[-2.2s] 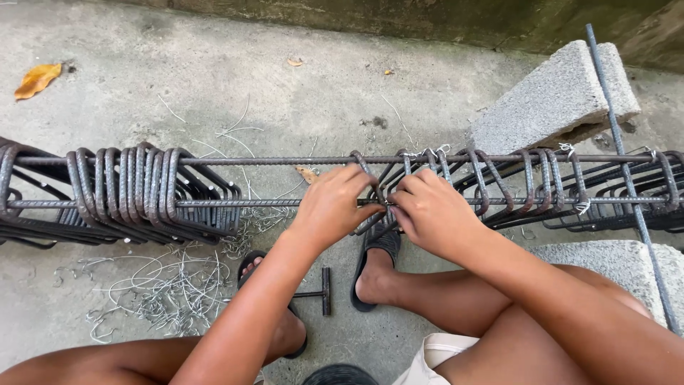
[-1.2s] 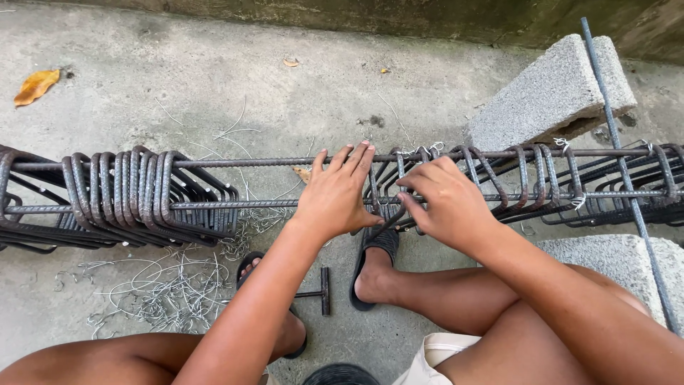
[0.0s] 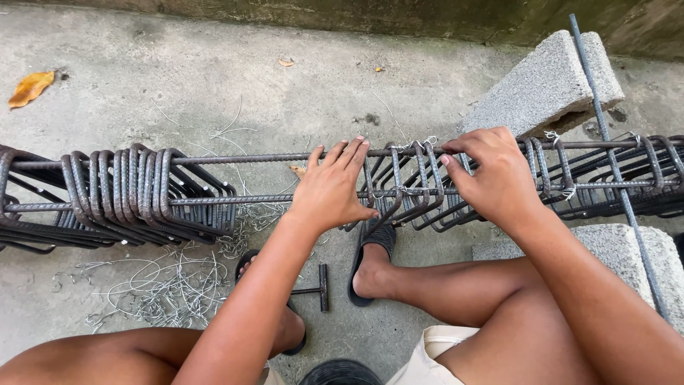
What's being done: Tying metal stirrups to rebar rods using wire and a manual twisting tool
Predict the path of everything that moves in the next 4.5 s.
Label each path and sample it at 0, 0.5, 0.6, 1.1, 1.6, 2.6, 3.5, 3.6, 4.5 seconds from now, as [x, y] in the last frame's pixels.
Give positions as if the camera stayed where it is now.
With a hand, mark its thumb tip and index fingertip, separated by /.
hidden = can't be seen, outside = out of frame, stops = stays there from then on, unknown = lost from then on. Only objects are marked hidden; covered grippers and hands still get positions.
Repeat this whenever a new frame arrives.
T-handled metal wire twisting hook: [299, 291] [299, 291] [299, 291] [299, 291] [299, 291] [299, 291] [286, 271] [285, 272] [283, 255]
left hand: [373, 216]/[364, 144] [378, 208]/[367, 144] [376, 208]/[368, 145] [374, 209]/[371, 148] [376, 210]/[370, 150] [260, 284]/[250, 280] [279, 269]/[270, 268] [281, 267]/[271, 266] [248, 190]/[256, 221]
right hand: [445, 157]/[446, 149] [446, 160]/[448, 152] [446, 160]/[449, 152] [451, 163]/[453, 155] [454, 166]/[455, 157] [479, 164]/[478, 154] unknown

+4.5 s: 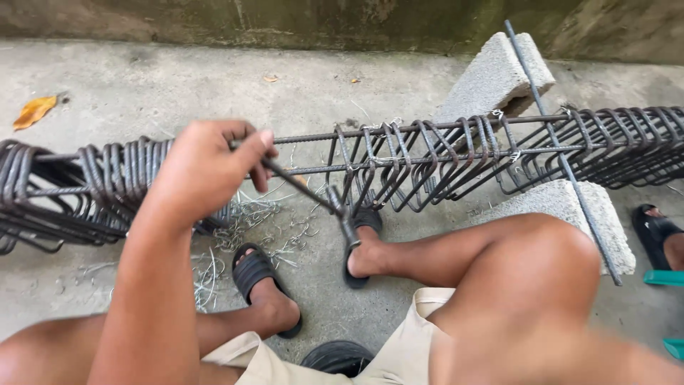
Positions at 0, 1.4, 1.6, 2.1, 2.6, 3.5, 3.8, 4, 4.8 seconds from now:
T-handled metal wire twisting hook: [294, 182] [474, 247] [464, 243] [468, 225] [464, 243] [466, 238] [463, 230] [460, 223] [445, 228]
short silver tie wire: [352, 168] [359, 215] [355, 216] [359, 200] [359, 200] [361, 190] [361, 184] [362, 188] [360, 181]
left hand: [266, 140]/[271, 167] [349, 196]/[351, 168] [351, 200]/[354, 166] [358, 181]/[360, 167] [360, 190]/[359, 161] [358, 178]/[360, 168] [359, 172]/[362, 169] [362, 170]/[362, 169] [363, 198]/[354, 141]
right hand: [454, 349]/[444, 347] [549, 271]/[537, 261] [535, 256]/[523, 244] [523, 244]/[499, 229] [511, 274]/[488, 249] [510, 279]/[494, 248] [512, 270]/[492, 240] [510, 260]/[486, 231] [482, 270]/[457, 232]

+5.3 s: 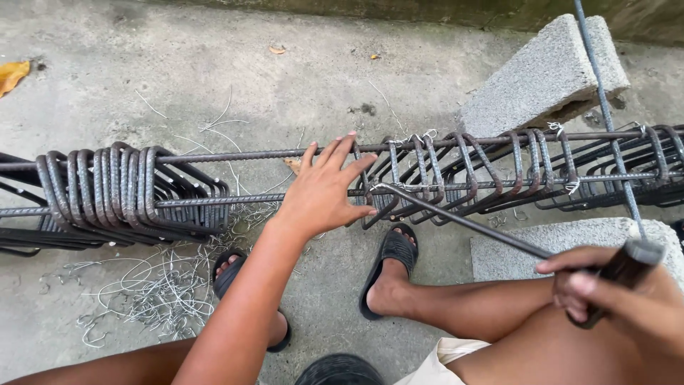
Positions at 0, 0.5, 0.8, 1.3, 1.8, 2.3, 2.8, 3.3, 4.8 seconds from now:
T-handled metal wire twisting hook: [497, 235] [453, 114] [405, 104] [432, 89] [434, 90] [441, 116] [447, 130] [448, 133] [482, 181]
short silver tie wire: [371, 190] [365, 182] [365, 187] [369, 173] [371, 188] [369, 194] [379, 195] [378, 196] [361, 191]
left hand: [371, 214]/[369, 157] [368, 209]/[364, 147] [370, 211]/[363, 148] [369, 214]/[371, 152] [372, 215]/[373, 153] [374, 219]/[378, 161] [380, 204]/[380, 180] [384, 203]/[382, 179] [348, 180]/[364, 181]
right hand: [571, 288]/[544, 270] [566, 4]/[525, 52] [452, 28]/[430, 53] outside/[475, 29] outside/[484, 29] [546, 20]/[515, 48] [551, 60]/[519, 67] [537, 81]/[520, 79] [552, 183]/[562, 172]

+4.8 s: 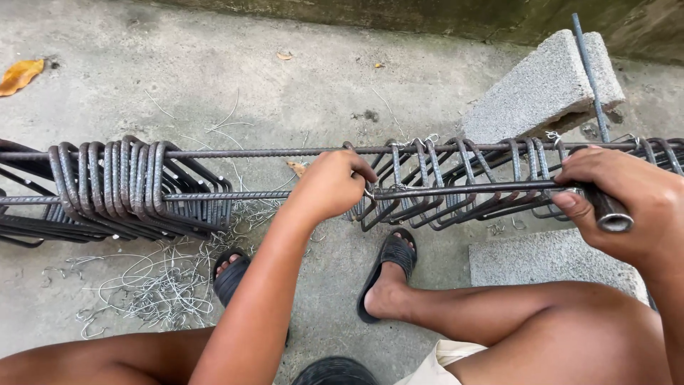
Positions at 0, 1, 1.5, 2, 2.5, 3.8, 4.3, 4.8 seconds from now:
T-handled metal wire twisting hook: [486, 187] [475, 231] [470, 236] [445, 257] [445, 264] [353, 248] [314, 281] [288, 213]
rectangular rebar stirrup: [359, 178] [361, 179] [363, 174] [370, 175] [371, 176] [371, 173] [374, 175] hidden
left hand: [355, 182]/[370, 184] [359, 201]/[368, 180] [375, 210]/[350, 137] [368, 214]/[364, 136] [374, 216]/[371, 137] [379, 216]/[371, 141] [359, 189]/[372, 143] [368, 196]/[369, 147]
right hand: [555, 191]/[565, 180] [546, 253]/[550, 240] [533, 279]/[540, 260] [490, 341]/[492, 298] [487, 361]/[513, 356] [332, 384]/[319, 342] [306, 360]/[323, 308] [273, 265]/[257, 244]

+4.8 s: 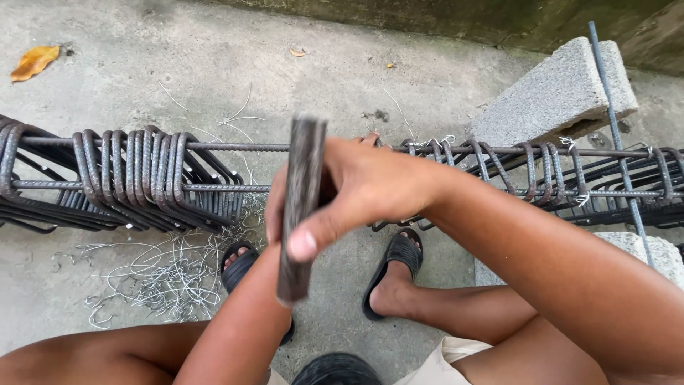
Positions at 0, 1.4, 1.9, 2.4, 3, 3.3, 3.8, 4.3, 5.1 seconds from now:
T-handled metal wire twisting hook: [315, 203] [413, 102] [403, 111] [397, 116] [391, 118] [379, 125] [378, 133] [376, 135] [378, 125]
short silver tie wire: hidden [389, 191] [387, 197] [385, 202] [381, 203] [383, 206] [382, 206] [381, 207] [387, 221]
left hand: [375, 193]/[377, 145] [383, 215]/[381, 147] [381, 213]/[377, 134] [385, 212]/[380, 134] [380, 215]/[379, 136] [379, 211]/[388, 132] [381, 211]/[385, 134] [383, 209]/[390, 144] [390, 204]/[393, 141]
right hand: [304, 252]/[280, 234] outside/[438, 10] [416, 18]/[411, 38] [402, 31]/[399, 47] [382, 37]/[377, 65] [361, 60]/[359, 83] [364, 68]/[359, 85] [364, 73]/[361, 88] [355, 67]/[362, 67]

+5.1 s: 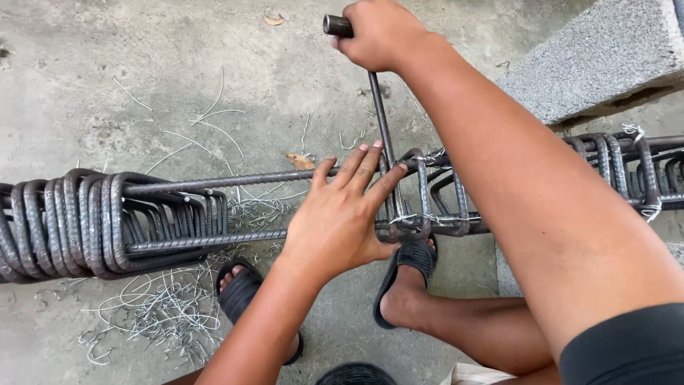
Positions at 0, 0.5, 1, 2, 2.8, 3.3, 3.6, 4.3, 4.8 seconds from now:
T-handled metal wire twisting hook: [382, 118] [382, 120] [385, 121] [377, 91] outside [462, 231] [417, 210] [443, 189] [487, 184]
rectangular rebar stirrup: [389, 201] [390, 199] [392, 204] [389, 198] [381, 205] [376, 191] [383, 196] stops
short silver tie wire: [399, 220] [399, 221] [401, 218] [396, 214] [394, 236] stops
left hand: [395, 244]/[397, 163] [400, 244]/[399, 158] [394, 245]/[399, 158] [395, 243]/[402, 148] [388, 254]/[374, 152] [397, 230]/[339, 143] [387, 240]/[367, 151] [388, 249]/[370, 151] [391, 245]/[371, 150]
right hand: [346, 41]/[356, 38] [368, 49]/[375, 49] [369, 42]/[366, 42] outside outside [410, 328]/[421, 356] [385, 300]/[407, 319] [403, 282]/[418, 307] [471, 306]/[491, 337]

